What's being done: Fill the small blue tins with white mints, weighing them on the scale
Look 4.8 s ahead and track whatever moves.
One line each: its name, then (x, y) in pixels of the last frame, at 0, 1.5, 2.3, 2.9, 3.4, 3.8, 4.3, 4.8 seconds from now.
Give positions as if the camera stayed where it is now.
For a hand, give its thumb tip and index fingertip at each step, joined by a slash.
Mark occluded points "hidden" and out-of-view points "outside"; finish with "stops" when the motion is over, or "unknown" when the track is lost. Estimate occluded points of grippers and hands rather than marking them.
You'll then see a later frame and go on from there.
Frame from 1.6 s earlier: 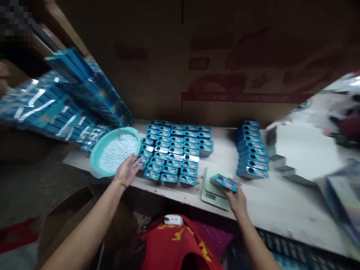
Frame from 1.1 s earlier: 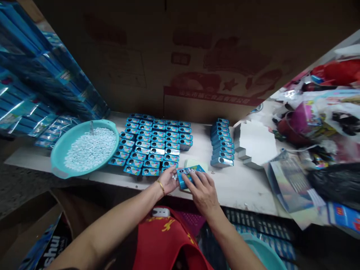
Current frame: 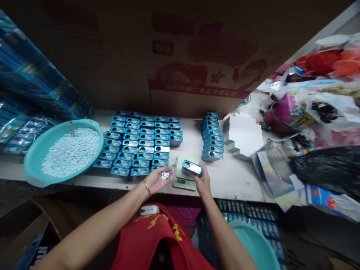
handful of white mints: (165, 175) (166, 195) (162, 201) (159, 203) (163, 206) (160, 204) (156, 202) (154, 198)
left hand: (167, 168)/(171, 168) (175, 196)/(180, 192) (165, 199)/(169, 193) (167, 196)/(168, 194) (168, 202)/(170, 198) (167, 199)/(168, 195) (164, 197)/(166, 193) (162, 193)/(163, 190)
right hand: (192, 173)/(196, 166) (176, 198)/(170, 193) (205, 193)/(205, 190) (197, 171)/(195, 168) (181, 207)/(176, 205) (205, 182)/(202, 178) (199, 169)/(197, 166) (192, 170)/(193, 161)

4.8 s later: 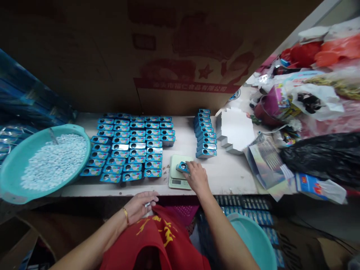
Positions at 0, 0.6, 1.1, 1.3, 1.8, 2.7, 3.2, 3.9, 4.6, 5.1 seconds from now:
small blue mint tin: (183, 167) (169, 145) stops
small blue mint tin: (208, 153) (208, 153) (196, 160) (180, 167) (184, 168) (184, 168) (184, 168) (184, 168) (183, 168) (195, 170)
handful of white mints: (147, 205) (138, 206) (144, 207) (149, 205) (152, 206) (159, 196) (155, 210) (157, 206) (151, 205) (153, 201)
left hand: (156, 198)/(157, 194) (146, 199)/(147, 194) (153, 199)/(154, 194) (156, 199)/(158, 194) (157, 208)/(163, 197) (161, 196)/(167, 188) (159, 209)/(167, 198) (159, 210)/(168, 200) (155, 199)/(158, 194) (172, 183)/(169, 175)
right hand: (185, 170)/(186, 162) (185, 152)/(183, 145) (200, 163)/(198, 161) (186, 169)/(182, 168) (155, 210)/(153, 206) (178, 183)/(173, 182) (162, 211)/(156, 204) (159, 212)/(156, 208) (189, 173)/(187, 162) (201, 175)/(203, 166)

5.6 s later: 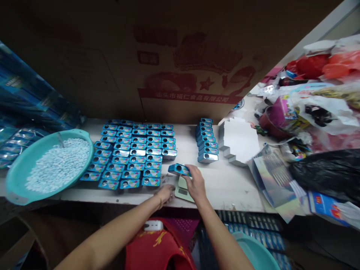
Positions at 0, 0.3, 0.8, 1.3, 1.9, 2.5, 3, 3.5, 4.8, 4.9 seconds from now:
small blue mint tin: (180, 170) (168, 160) stops
small blue mint tin: (209, 157) (209, 157) (206, 159) (194, 180) (196, 181) (196, 181) (194, 180) (183, 188) (195, 180) (195, 180)
handful of white mints: (151, 208) (153, 206) (144, 212) (152, 210) (154, 221) (156, 220) (162, 201) (167, 188) (161, 223) (161, 224)
right hand: (187, 176)/(185, 166) (178, 165)/(175, 156) (211, 163)/(208, 162) (184, 195)/(180, 187) (156, 220)/(154, 217) (199, 200)/(199, 194) (198, 186)/(197, 177) (188, 195)/(179, 184) (168, 224)/(163, 221) (167, 225)/(162, 221)

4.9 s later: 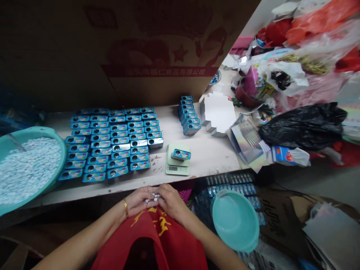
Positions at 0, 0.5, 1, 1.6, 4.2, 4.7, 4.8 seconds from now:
small blue mint tin: (181, 154) (181, 154) (181, 154) (181, 155) (157, 148) stops
handful of white mints: (154, 198) (149, 197) (146, 197) (144, 197) (142, 195) (142, 193) (145, 189)
left hand: (155, 199)/(163, 190) (153, 195)/(159, 187) (150, 192)/(155, 187) (148, 191)/(153, 187) (145, 189)/(150, 184) (145, 189)/(150, 183) (148, 184)/(153, 180)
right hand: (159, 198)/(154, 196) (178, 164)/(174, 162) (197, 169)/(196, 165) (185, 161)/(188, 149) unknown

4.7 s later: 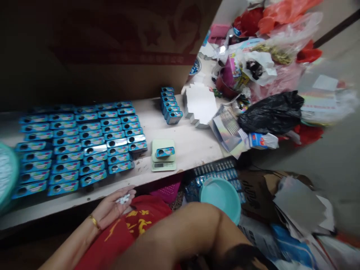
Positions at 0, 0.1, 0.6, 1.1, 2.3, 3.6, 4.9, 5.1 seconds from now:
small blue mint tin: (165, 152) (165, 152) (165, 152) (149, 163) (166, 152) (154, 162) (164, 152) (164, 152)
handful of white mints: (124, 199) (126, 194) (127, 188) (137, 171) (125, 198) (137, 171) (127, 190) (133, 195)
left hand: (127, 193)/(133, 186) (129, 187)/(135, 182) (129, 178)/(137, 177) (137, 159)/(143, 160) (129, 189)/(132, 187) (136, 160)/(143, 160) (132, 183)/(136, 177) (137, 190)/(142, 184)

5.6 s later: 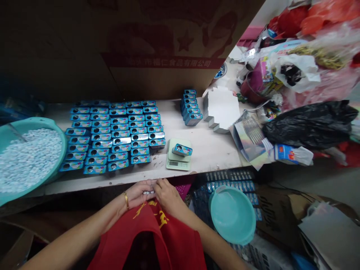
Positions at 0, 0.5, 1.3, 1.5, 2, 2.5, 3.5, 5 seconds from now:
small blue mint tin: (182, 150) (182, 150) (181, 150) (171, 159) (179, 152) (156, 150) stops
small blue mint tin: (194, 119) (194, 119) (194, 119) (194, 119) (194, 119) (194, 119) (176, 152) (180, 152)
handful of white mints: (148, 193) (152, 190) (149, 175) (152, 165) (150, 168) (137, 181) (146, 181) (144, 180)
left hand: (155, 191)/(161, 182) (157, 190)/(163, 183) (154, 167)/(156, 167) (155, 156)/(159, 157) (155, 161)/(157, 160) (142, 174)/(144, 172) (151, 175)/(153, 172) (145, 173)/(148, 171)
right hand: (157, 193)/(154, 190) (160, 188)/(153, 186) (182, 154)/(185, 146) (175, 163)/(172, 152) (179, 157)/(182, 150) (165, 150)/(163, 143) (183, 156)/(178, 151) (188, 162)/(191, 155)

